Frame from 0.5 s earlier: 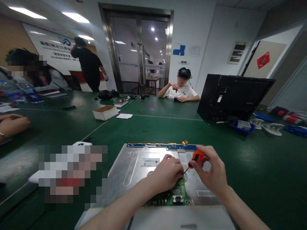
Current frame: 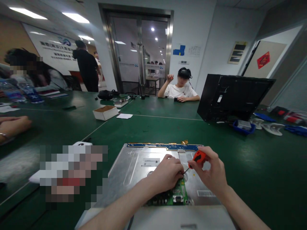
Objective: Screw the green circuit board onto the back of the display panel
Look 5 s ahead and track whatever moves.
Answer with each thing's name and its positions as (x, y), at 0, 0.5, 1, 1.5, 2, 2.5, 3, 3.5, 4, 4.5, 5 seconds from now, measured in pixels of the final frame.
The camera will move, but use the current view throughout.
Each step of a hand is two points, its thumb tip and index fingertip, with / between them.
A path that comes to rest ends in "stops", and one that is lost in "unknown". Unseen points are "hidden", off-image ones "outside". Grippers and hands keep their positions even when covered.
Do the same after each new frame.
orange and black screwdriver: (197, 158) (196, 157) (192, 155) (196, 156) (199, 157) (194, 153) (198, 156) (199, 157) (197, 154) (196, 153) (198, 156)
right hand: (191, 160)/(197, 149) (193, 159)/(196, 147) (196, 158)/(193, 146) (196, 158)/(198, 148) (194, 158)/(201, 149) (198, 156)/(196, 145) (196, 158)/(201, 148) (193, 158)/(202, 147) (193, 158)/(200, 146) (197, 157)/(199, 145) (194, 158)/(200, 147)

